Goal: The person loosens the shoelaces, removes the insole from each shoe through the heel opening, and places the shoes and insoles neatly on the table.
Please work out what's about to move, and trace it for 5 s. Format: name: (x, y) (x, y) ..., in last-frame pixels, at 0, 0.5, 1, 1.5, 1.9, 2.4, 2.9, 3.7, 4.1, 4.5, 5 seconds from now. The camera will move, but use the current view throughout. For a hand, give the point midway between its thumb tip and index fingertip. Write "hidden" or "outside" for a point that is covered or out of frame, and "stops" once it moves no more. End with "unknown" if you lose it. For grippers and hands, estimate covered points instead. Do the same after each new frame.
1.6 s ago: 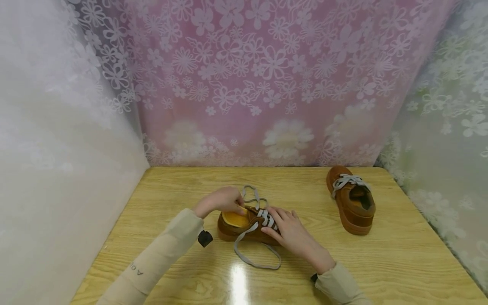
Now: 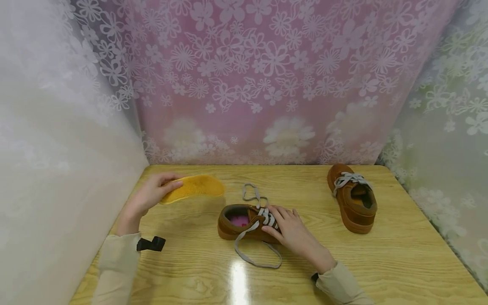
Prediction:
yellow insole: (192, 187) (194, 198) (199, 206) (200, 204) (196, 202) (194, 200) stops
left hand: (191, 181) (191, 197) (201, 215) (206, 218) (203, 217) (200, 214) (202, 206) (246, 202) (246, 204) (244, 207) (251, 219)

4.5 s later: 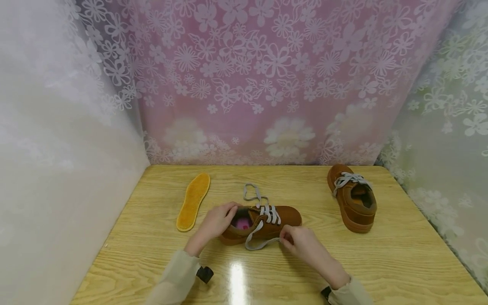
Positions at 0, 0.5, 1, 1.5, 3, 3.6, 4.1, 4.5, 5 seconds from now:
brown shoe with grey laces: (261, 225) (265, 228) (268, 229) (269, 230) (269, 228) (269, 228) (274, 226) stops
left hand: (245, 207) (253, 218) (255, 213) (266, 205) (260, 212) (262, 212) (270, 217) stops
right hand: (286, 239) (292, 229) (295, 223) (292, 225) (288, 223) (289, 225) (292, 217) (293, 211) (289, 212)

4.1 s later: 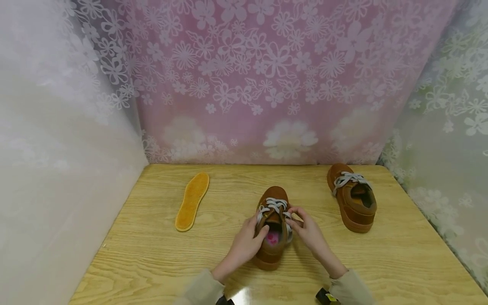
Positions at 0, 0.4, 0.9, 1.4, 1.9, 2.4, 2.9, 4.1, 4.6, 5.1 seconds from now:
brown shoe with grey laces: (273, 226) (273, 226) (273, 226) (281, 218) (298, 204) (307, 194) stops
left hand: (269, 217) (268, 217) (269, 215) (278, 208) (294, 193) (305, 185) (302, 184) (344, 194) (351, 205) (348, 208)
right hand: (292, 217) (292, 211) (289, 212) (299, 207) (316, 193) (324, 183) (327, 178) (367, 178) unknown

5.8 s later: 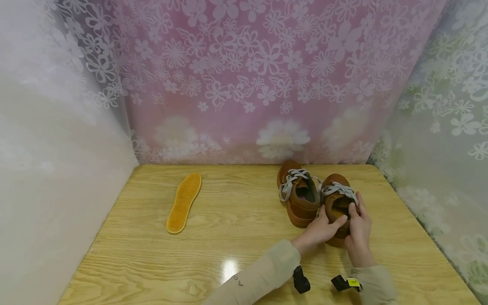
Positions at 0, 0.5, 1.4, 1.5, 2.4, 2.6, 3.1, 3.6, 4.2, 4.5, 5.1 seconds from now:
brown shoe with grey laces: (339, 210) (338, 218) (329, 231) (328, 233) (317, 239) (316, 240) (312, 240) (301, 243) (280, 241) (270, 240) (252, 232)
left hand: (338, 210) (335, 217) (320, 226) (317, 226) (300, 225) (301, 230) (298, 241) (284, 239) (264, 236) (253, 233) (235, 225)
right hand: (361, 196) (373, 201) unknown

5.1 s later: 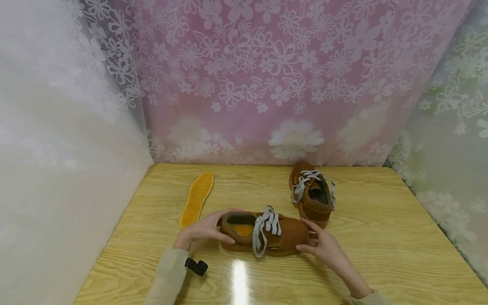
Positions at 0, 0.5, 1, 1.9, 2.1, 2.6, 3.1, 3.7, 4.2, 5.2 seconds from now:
left hand: (246, 225) (243, 221) (243, 218) (246, 198) (257, 205) (264, 213) (265, 203) (259, 204) (247, 191) (257, 198)
right hand: (303, 233) (299, 226) (289, 220) (272, 216) stops

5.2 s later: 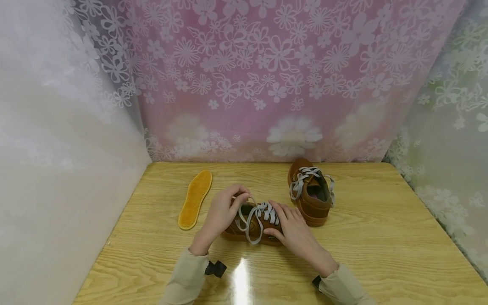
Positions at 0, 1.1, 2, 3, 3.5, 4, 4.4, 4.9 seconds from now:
left hand: (255, 196) (260, 212) (258, 194) (262, 211) (270, 215) (268, 210) (261, 212) (252, 196)

